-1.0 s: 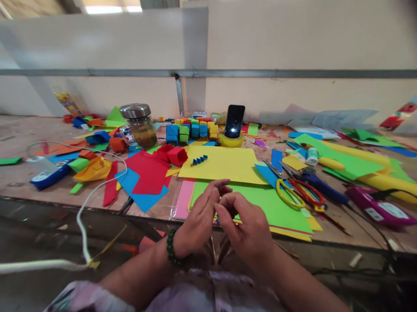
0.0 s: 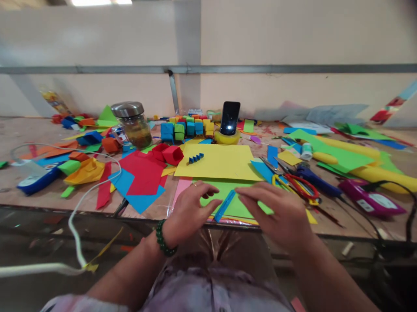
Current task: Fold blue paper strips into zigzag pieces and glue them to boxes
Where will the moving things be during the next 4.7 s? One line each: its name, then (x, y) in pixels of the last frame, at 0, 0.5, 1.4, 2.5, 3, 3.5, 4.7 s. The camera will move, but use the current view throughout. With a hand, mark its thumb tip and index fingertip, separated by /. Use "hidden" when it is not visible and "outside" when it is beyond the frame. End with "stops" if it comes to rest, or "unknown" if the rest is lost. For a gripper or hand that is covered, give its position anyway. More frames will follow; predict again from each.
left hand: (223, 199)/(220, 192) (224, 217)/(224, 208) (225, 225)/(228, 216) (233, 239)/(230, 212) (234, 229)/(232, 215) (237, 233)/(231, 214) (219, 218)/(217, 221)
right hand: (242, 202)/(233, 198) (242, 196)/(229, 197) (242, 198)/(230, 200) (242, 199)/(229, 197) (243, 201)/(229, 197) (232, 205)/(227, 203) (259, 201)/(254, 194)

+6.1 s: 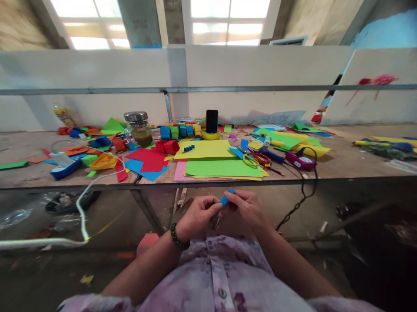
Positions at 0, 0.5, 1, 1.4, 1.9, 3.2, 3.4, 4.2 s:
narrow folded blue paper strip: (227, 198) (230, 200) (221, 199) (237, 187) (222, 200) (224, 212) (217, 217) (212, 208)
left hand: (227, 204)/(221, 213) (225, 209)/(219, 225) (223, 206)/(222, 216) (219, 204)/(218, 215) (221, 203)/(222, 214) (213, 198)/(216, 210) (224, 209)/(220, 219) (213, 204)/(207, 216)
right hand: (227, 191)/(230, 206) (232, 192)/(235, 203) (238, 181)/(236, 187) (237, 182)/(239, 186) (228, 192)/(228, 196) (231, 194)/(233, 188) (223, 199)/(224, 192) (227, 204)/(221, 202)

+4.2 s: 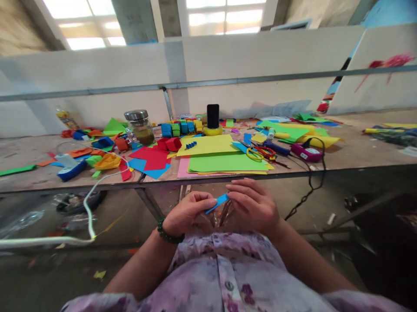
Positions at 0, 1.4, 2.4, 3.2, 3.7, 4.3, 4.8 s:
narrow folded blue paper strip: (217, 204) (222, 192) (213, 192) (222, 208) (218, 180) (215, 164) (219, 164)
left hand: (218, 200)/(213, 211) (206, 182)/(208, 190) (214, 182)/(219, 184) (226, 200)/(218, 213) (212, 184)/(205, 196) (205, 163)/(203, 163) (221, 178)/(216, 164)
right hand: (233, 199)/(226, 197) (237, 186)/(242, 186) (217, 205)/(225, 203) (224, 195)/(232, 192) (229, 166)/(235, 162) (226, 162)/(225, 163) (227, 162)/(225, 164)

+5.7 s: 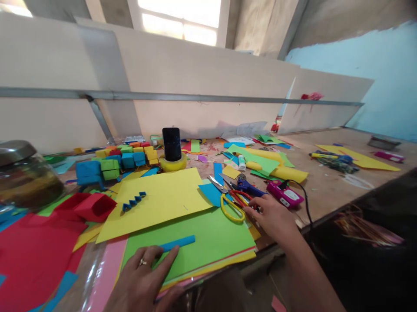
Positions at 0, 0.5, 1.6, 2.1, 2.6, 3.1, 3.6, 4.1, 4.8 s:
wide blue paper strip: (218, 172) (218, 172) (218, 172) (218, 172) (213, 170) (207, 154) (186, 261) (180, 258) (177, 263)
red pencil: hidden hidden (274, 224) (257, 200) (239, 176) (220, 150) (198, 250) (201, 250) outside
yellow-handled scissors: (229, 204) (237, 202) (246, 196) stops
red-handled scissors: (239, 197) (244, 195) (250, 187) stops
left hand: (180, 285)/(178, 248) (179, 285)/(178, 248) (176, 286)/(177, 244) (172, 275)/(175, 250) (176, 279)/(174, 251) (157, 275)/(165, 263) (147, 289)/(154, 268) (141, 268)/(147, 245) outside/(183, 292)
right hand: (246, 206)/(250, 208) (255, 202)/(256, 201) (278, 229)/(277, 229) (232, 192)/(228, 189) (208, 159)/(211, 163) (208, 161)/(208, 159) (197, 245)/(184, 247) (191, 246)/(188, 238) outside

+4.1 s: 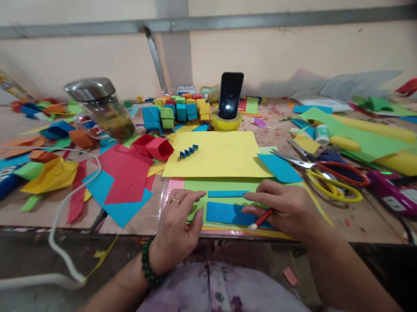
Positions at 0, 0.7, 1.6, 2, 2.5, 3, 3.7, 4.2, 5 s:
wide blue paper strip: (238, 216) (248, 222) (241, 223) (181, 215) (189, 198) (176, 200) (187, 204) (193, 195) (191, 196)
red pencil: (264, 218) outside (279, 250) (256, 223) (249, 220) (249, 223) (251, 225) (252, 227) (253, 229)
left hand: (199, 208)/(206, 193) outside/(252, 249) (212, 216)/(197, 187) (193, 195)/(199, 189) (203, 197)/(212, 187) (189, 211)/(200, 201) (195, 215)/(206, 201) (205, 215)/(215, 199) (223, 229)/(219, 201)
right hand: (248, 209)/(244, 201) (217, 308)/(226, 311) (251, 244)/(258, 227) (251, 218)/(241, 205) (257, 211)/(236, 200) (254, 211)/(236, 202) stops

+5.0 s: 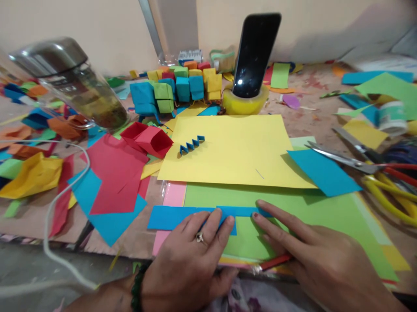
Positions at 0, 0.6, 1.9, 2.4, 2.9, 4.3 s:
red pencil: (279, 262) (279, 262) hidden (371, 218) (323, 267) (327, 239)

